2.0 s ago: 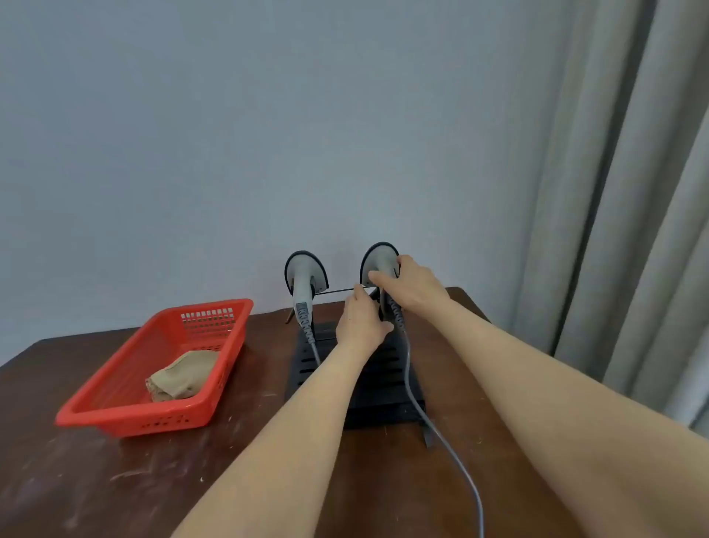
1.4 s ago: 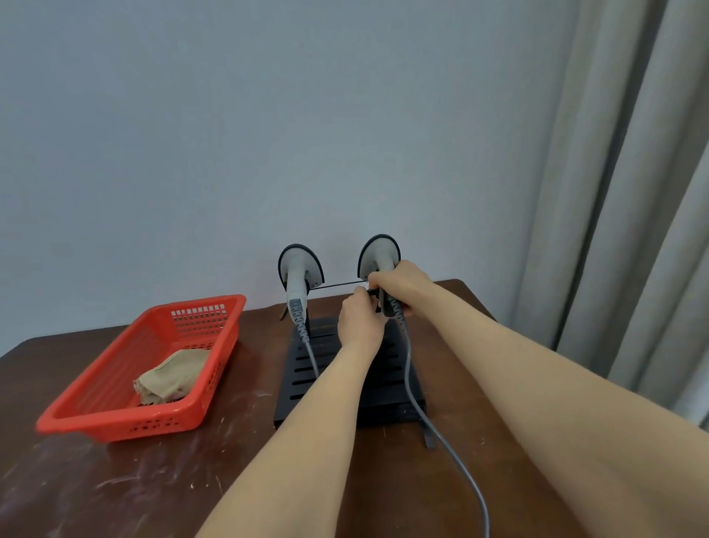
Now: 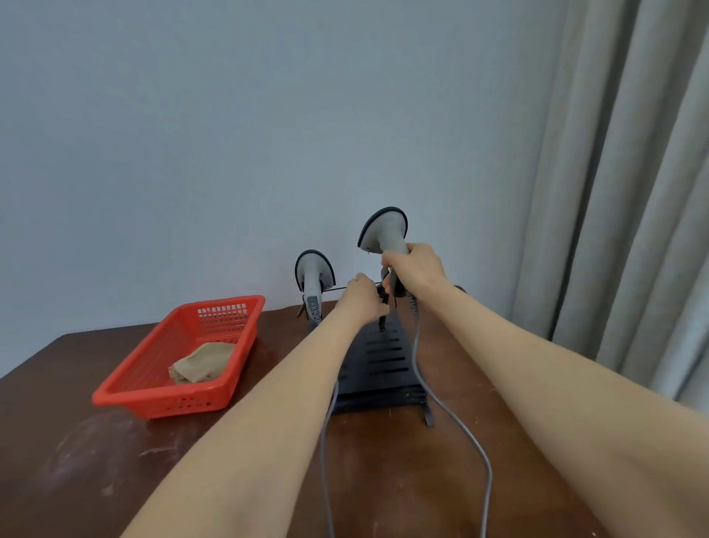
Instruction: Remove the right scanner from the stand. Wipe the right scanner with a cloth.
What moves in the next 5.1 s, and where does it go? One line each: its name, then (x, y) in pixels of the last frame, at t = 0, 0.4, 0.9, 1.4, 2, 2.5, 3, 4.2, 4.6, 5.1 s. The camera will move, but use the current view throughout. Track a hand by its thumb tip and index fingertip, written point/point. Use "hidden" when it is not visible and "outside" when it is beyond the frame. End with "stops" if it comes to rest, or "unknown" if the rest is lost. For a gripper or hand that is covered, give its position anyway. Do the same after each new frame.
gray corded barcode scanner: (392, 244) (367, 260) (347, 303) (360, 322) (376, 332) (367, 334) (363, 345) (342, 348) (339, 350) (331, 351)
left hand: (383, 306)/(372, 299) (349, 268)/(350, 281) (336, 296)/(339, 309) (346, 310)/(350, 327) (363, 326)/(366, 331) (290, 325)/(302, 321) (256, 321)/(281, 319) (203, 305)/(268, 313) (203, 305)/(269, 314) (195, 305)/(263, 313)
right hand: (386, 263)/(385, 269) (365, 285)/(365, 290) (351, 332)/(344, 325) (357, 359)/(355, 357) (363, 297)/(344, 342) (356, 300)/(340, 346) (342, 325)/(345, 357) (316, 333)/(329, 365) (312, 333)/(319, 368) (303, 336)/(316, 368)

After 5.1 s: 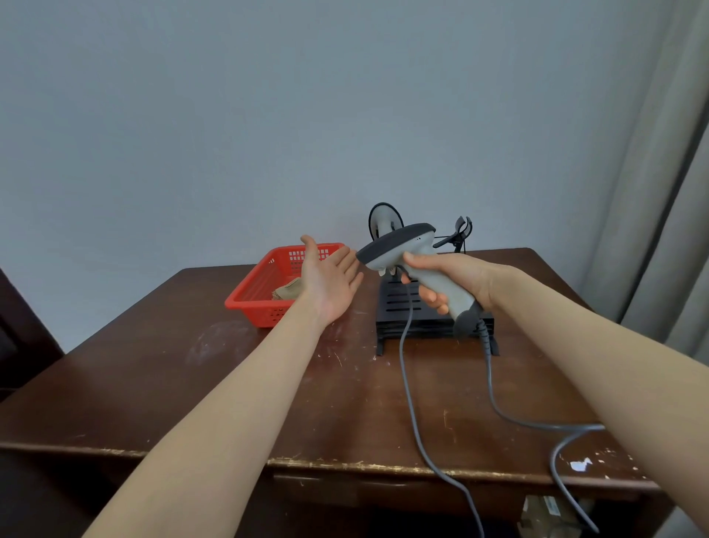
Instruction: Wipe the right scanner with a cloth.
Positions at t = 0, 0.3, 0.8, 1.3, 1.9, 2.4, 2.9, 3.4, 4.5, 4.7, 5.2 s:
gray corded barcode scanner: (421, 270) (417, 270) (397, 243) (364, 235) (363, 239) (416, 224) (461, 236) (470, 235) (481, 237) stops
beige cloth: (289, 289) (289, 289) (301, 289) (312, 288) (316, 290) (338, 217) (444, 210) (479, 244) (471, 235) (500, 259) (501, 269)
left hand: (308, 232)/(354, 248) (305, 232)/(350, 248) (309, 229)/(329, 244) (311, 283)/(304, 270) (316, 287)/(305, 284) (334, 206)/(332, 210) (443, 207)/(441, 193) (481, 246)/(488, 229) (480, 230)/(478, 212) (501, 264)/(508, 252) (503, 274)/(508, 262)
right hand: (398, 255)/(406, 284) (396, 258)/(404, 283) (375, 225)/(377, 248) (336, 223)/(347, 239) (342, 228)/(349, 243) (434, 183)/(390, 222) (464, 230)/(437, 236) (472, 233)/(454, 235) (481, 226)/(458, 231) (491, 226)/(473, 238) (489, 226)/(470, 239)

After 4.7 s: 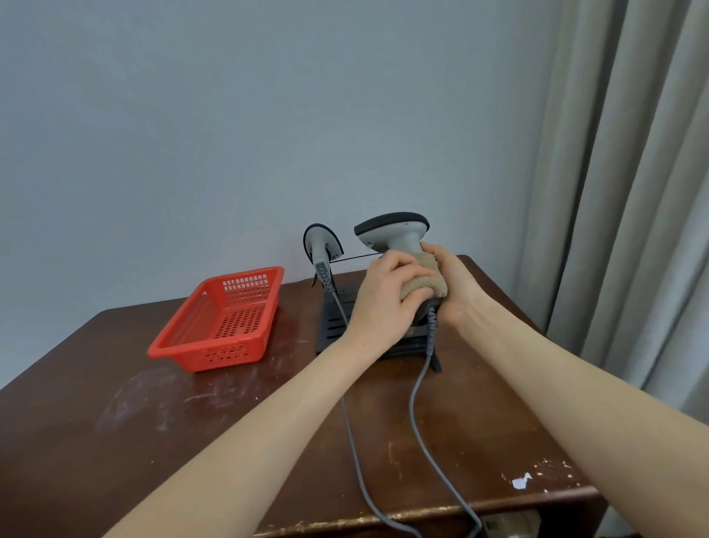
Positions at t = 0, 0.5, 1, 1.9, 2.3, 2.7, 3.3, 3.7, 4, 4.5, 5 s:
gray corded barcode scanner: (405, 251) (408, 253) (411, 249) (403, 265) (402, 260) (398, 252) (400, 260) (401, 263) (400, 267) stops
beige cloth: (423, 281) (426, 291) (428, 283) (384, 248) (413, 291) (411, 279) (423, 302) (398, 272) (397, 278) (384, 276) (369, 286)
left hand: (428, 284)/(433, 270) (431, 293)/(435, 280) (427, 288)/(438, 273) (380, 245)/(396, 230) (402, 292)/(422, 286) (400, 281)/(417, 275) (411, 307)/(423, 294) (397, 272)/(407, 257) (397, 277)/(405, 264) (389, 267)/(398, 249) (364, 262)/(377, 247)
right hand: (417, 245)/(399, 259) (415, 244)/(397, 260) (417, 242)/(402, 256) (404, 256)/(382, 260) (403, 259)/(395, 256) (402, 261)/(392, 268) (405, 256)/(401, 270) (397, 264)/(385, 271) (395, 267)/(384, 274) (390, 261)/(377, 268) (399, 264)/(380, 270)

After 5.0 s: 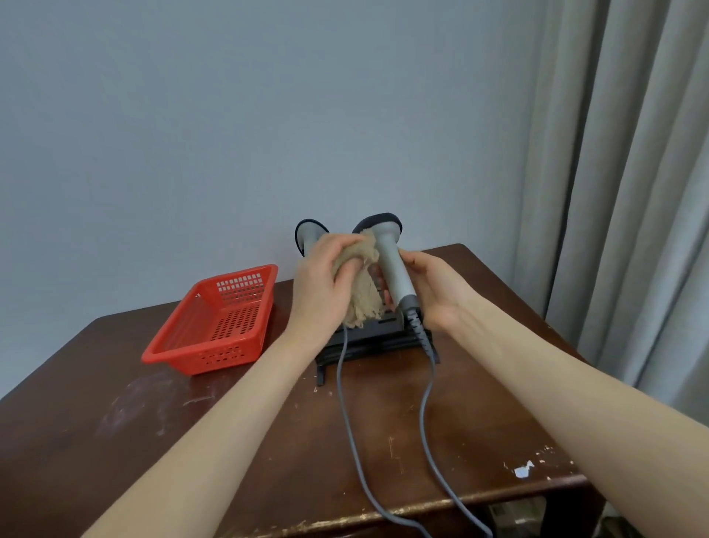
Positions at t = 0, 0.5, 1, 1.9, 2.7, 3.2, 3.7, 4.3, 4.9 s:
gray corded barcode scanner: (390, 260) (390, 267) (389, 264) (402, 252) (400, 252) (399, 255) (400, 256) (404, 260) (411, 266)
beige cloth: (362, 280) (378, 279) (368, 298) (384, 313) (402, 280) (396, 285) (400, 278) (401, 286) (366, 281)
left hand: (356, 256)/(368, 240) (380, 267)/(393, 249) (361, 271)/(367, 255) (404, 279)/(398, 270) (389, 278)/(407, 256) (385, 286)/(406, 265) (392, 280)/(408, 263) (395, 286)/(406, 265) (362, 250)/(362, 229)
right hand: (393, 255)/(374, 263) (379, 258)/(368, 267) (385, 256)/(373, 267) (432, 214)/(379, 238) (414, 236)/(378, 248) (410, 236)/(371, 252) (410, 240)/(376, 251) (412, 243)/(379, 255) (425, 238)/(389, 262)

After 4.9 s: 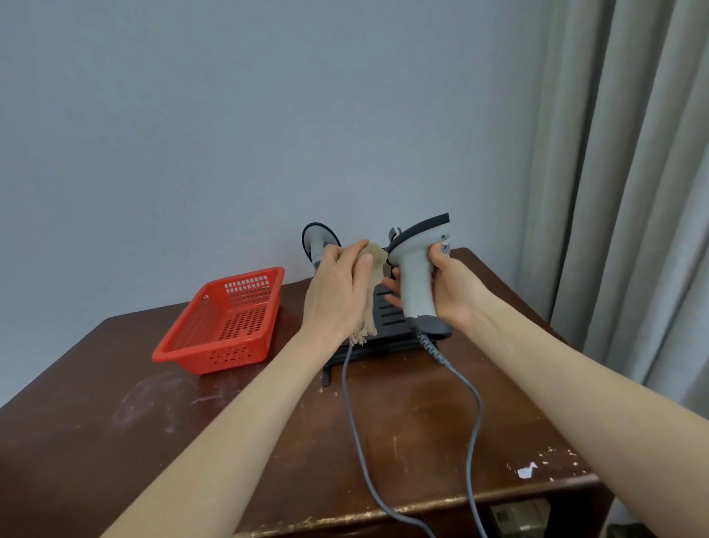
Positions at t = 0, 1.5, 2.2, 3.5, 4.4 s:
gray corded barcode scanner: (415, 270) (409, 271) (411, 270) (406, 283) (408, 281)
beige cloth: (371, 283) (428, 312) (404, 295) (382, 294) (419, 329)
left hand: (368, 253)/(368, 232) (415, 317)/(429, 298) (402, 291)/(415, 272) (381, 277)/(386, 257) (424, 329)/(433, 310)
right hand: (429, 242)/(394, 265) (419, 246)/(388, 264) (416, 247)/(385, 263) (412, 253)/(379, 265) (414, 258)/(389, 277)

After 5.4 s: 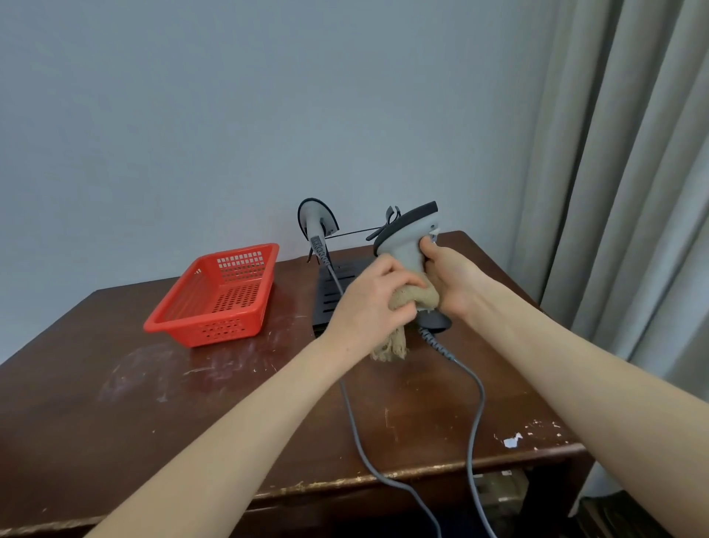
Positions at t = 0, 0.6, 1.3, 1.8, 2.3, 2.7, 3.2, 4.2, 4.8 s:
gray corded barcode scanner: (408, 257) (407, 260) (399, 244) (420, 238) (407, 242) (403, 246) (402, 253) (422, 248) (421, 251)
beige cloth: (408, 303) (374, 295) (375, 263) (383, 288) (408, 297) (409, 299) (421, 306) (381, 307) (403, 296)
left hand: (411, 301)/(423, 284) (375, 273)/(381, 258) (409, 274)/(392, 261) (381, 252)/(379, 263) (410, 290)/(421, 280) (412, 291)/(430, 290) (427, 308)/(443, 305) (391, 283)/(400, 267) (410, 266)/(408, 254)
right hand: (419, 239)/(390, 255) (424, 237)/(386, 255) (413, 231)/(383, 250) (423, 213)/(393, 240) (415, 235)/(386, 248) (406, 243)/(384, 255) (405, 246)/(394, 258) (424, 246)/(404, 258) (425, 229)/(391, 250)

